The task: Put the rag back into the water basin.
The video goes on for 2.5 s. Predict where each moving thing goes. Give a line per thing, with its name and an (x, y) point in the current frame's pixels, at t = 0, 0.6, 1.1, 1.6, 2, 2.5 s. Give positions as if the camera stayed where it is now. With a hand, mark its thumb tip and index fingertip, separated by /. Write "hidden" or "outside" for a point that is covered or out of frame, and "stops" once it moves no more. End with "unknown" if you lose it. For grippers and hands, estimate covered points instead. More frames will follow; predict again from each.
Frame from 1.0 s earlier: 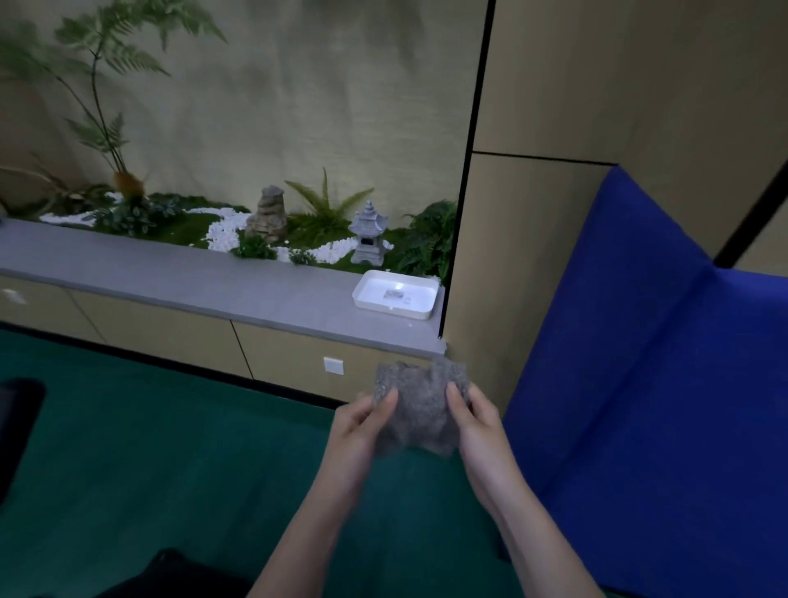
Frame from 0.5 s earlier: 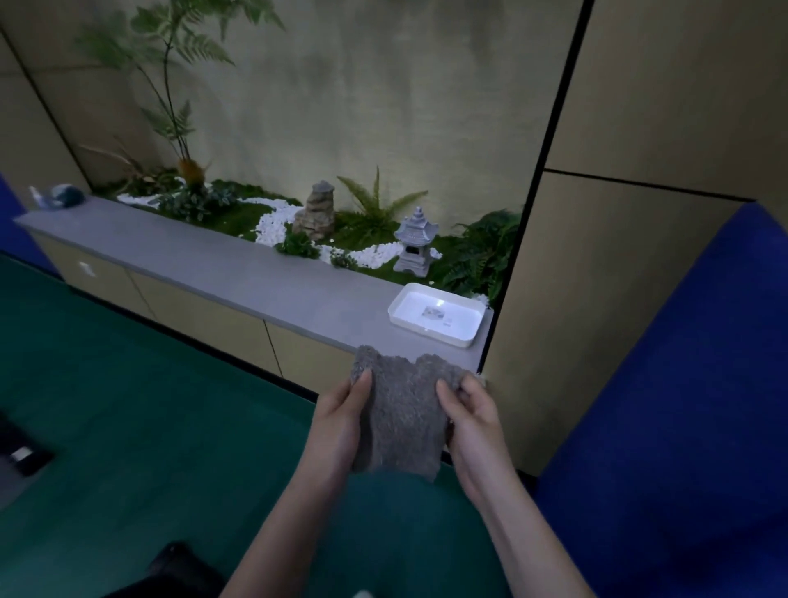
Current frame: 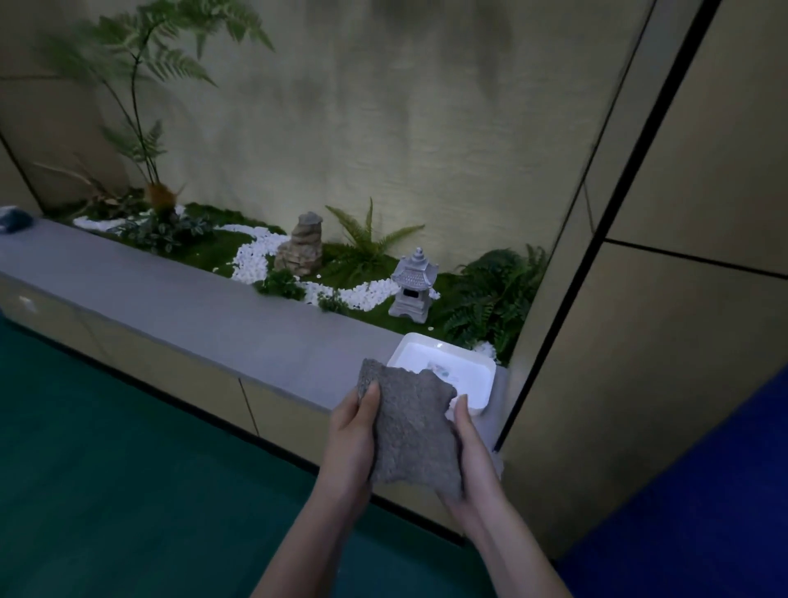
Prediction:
gray rag: (412, 427) (417, 350) (461, 317) (463, 341) (432, 351) (435, 368)
left hand: (378, 382)/(401, 382) (395, 328)/(394, 345) (419, 299)/(421, 299) (413, 325)/(415, 323) (412, 343)/(414, 339) (416, 351)/(417, 348)
right hand: (456, 392)/(413, 400) (442, 331)/(436, 344) (470, 301)/(465, 309) (473, 331)/(469, 333) (443, 344)/(441, 347) (445, 371)/(453, 362)

